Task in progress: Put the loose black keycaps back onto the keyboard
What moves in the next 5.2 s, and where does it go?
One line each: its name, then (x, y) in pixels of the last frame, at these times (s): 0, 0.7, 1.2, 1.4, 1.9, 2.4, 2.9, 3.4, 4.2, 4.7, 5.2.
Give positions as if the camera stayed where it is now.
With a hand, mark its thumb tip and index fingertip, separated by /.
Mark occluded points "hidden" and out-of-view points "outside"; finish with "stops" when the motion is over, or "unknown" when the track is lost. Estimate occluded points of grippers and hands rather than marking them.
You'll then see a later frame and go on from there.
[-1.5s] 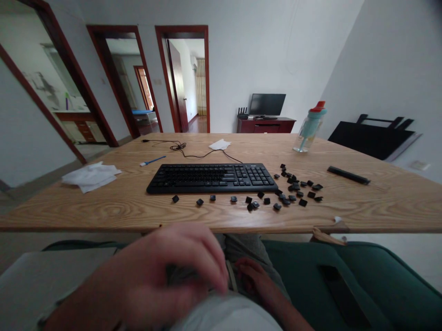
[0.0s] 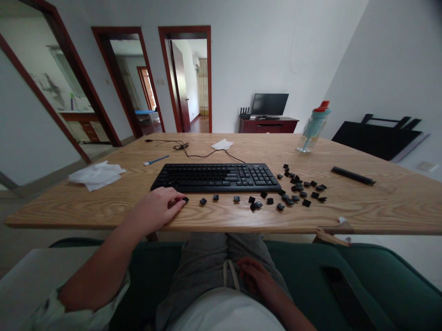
black keycap: (185, 200) (199, 203) (202, 201) (202, 202) (202, 203) (205, 204) (205, 200) (206, 197) hidden hidden hidden
black keycap: (203, 201) (203, 201) (207, 200) (208, 200) (207, 203) (210, 202) (211, 198) (212, 197) hidden hidden hidden
left hand: (185, 201)/(185, 200) (203, 206)/(200, 201) (210, 203)/(205, 202) (209, 204)/(207, 202) (205, 207)/(204, 202) (212, 206)/(207, 203) (212, 202)/(208, 201) (212, 199)/(210, 197) (230, 199)/(226, 196) (235, 200)/(236, 199) (233, 199)/(230, 198)

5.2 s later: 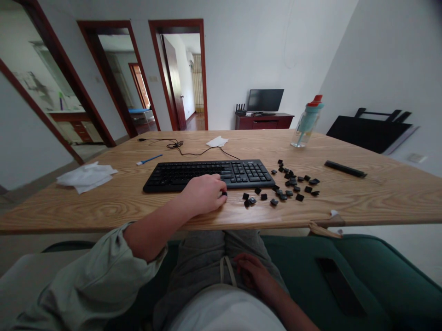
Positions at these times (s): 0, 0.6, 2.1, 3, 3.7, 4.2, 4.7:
black keycap: (246, 196) (246, 196) (243, 193) (225, 186) (223, 192) stops
left hand: (227, 196)/(224, 195) (221, 195)/(219, 194) (243, 197)/(240, 196) (227, 189)/(228, 185) (228, 195)/(227, 188) (188, 196)/(190, 195) (229, 212)/(225, 193)

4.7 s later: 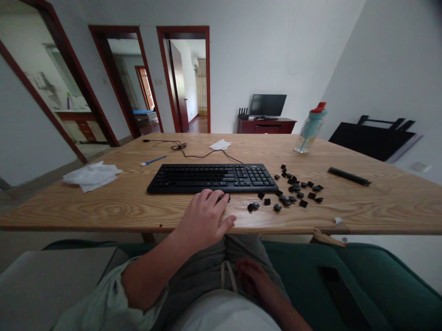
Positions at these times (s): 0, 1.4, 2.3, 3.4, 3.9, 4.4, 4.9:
black keycap: hidden hidden (205, 199) (195, 202) stops
black keycap: (212, 199) (212, 199) (212, 199) (212, 199) (213, 200) (158, 178) (157, 182)
left hand: (233, 216)/(229, 197) (232, 216)/(229, 200) (204, 203)/(206, 200) (194, 206)/(196, 201) (215, 204)/(219, 201) (170, 180)/(164, 179) (165, 183)/(167, 182)

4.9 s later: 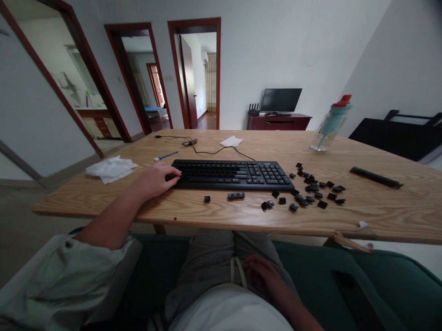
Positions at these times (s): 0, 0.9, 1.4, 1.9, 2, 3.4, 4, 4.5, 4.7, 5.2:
black keycap: (170, 177) (173, 178) (174, 181) (175, 183) (176, 183) hidden (175, 181) (173, 180) (169, 173) (172, 166)
left hand: (179, 177)/(180, 177) (184, 180)/(185, 179) (184, 181)/(187, 182) (183, 183)/(187, 183) (183, 183)/(187, 183) (184, 183)/(187, 183) (184, 181)/(187, 178) (184, 181)/(187, 179) (181, 174)/(182, 169) (171, 165)/(179, 166)

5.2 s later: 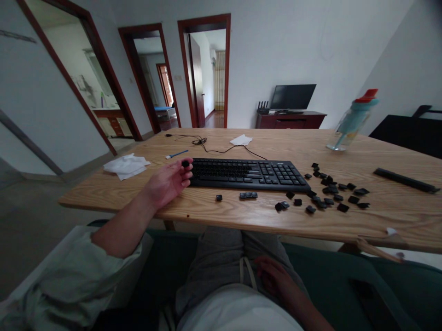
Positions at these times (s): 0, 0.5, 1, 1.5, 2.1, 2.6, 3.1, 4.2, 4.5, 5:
black keycap: (185, 164) (190, 169) (192, 183) (218, 191) (209, 182) (206, 177) (194, 161) (195, 167) (197, 171) (186, 174)
left hand: (184, 162)/(191, 163) (191, 164)/(188, 169) (203, 184)/(201, 184) (213, 193)/(222, 187) (210, 190)/(206, 179) (205, 182)/(210, 176) (194, 165)/(194, 162) (196, 172)/(192, 164) (198, 176)/(195, 169) (197, 179)/(199, 178)

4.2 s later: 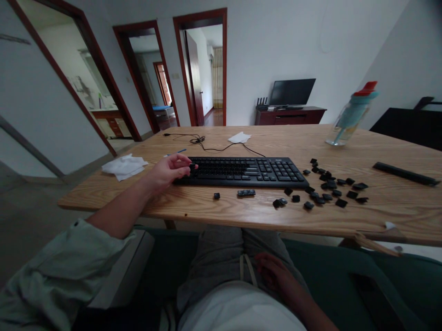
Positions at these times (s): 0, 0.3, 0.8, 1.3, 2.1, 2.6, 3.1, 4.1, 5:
black keycap: (192, 166) (194, 170) (183, 174) (183, 175) hidden hidden hidden hidden hidden
left hand: (193, 171)/(189, 164) (195, 175)/(193, 168) (194, 178)/(197, 177) (193, 177)/(195, 178) (190, 181)/(197, 179) (190, 181)/(195, 176) (190, 182)/(195, 177) (235, 201)/(237, 194) (251, 201)/(257, 196)

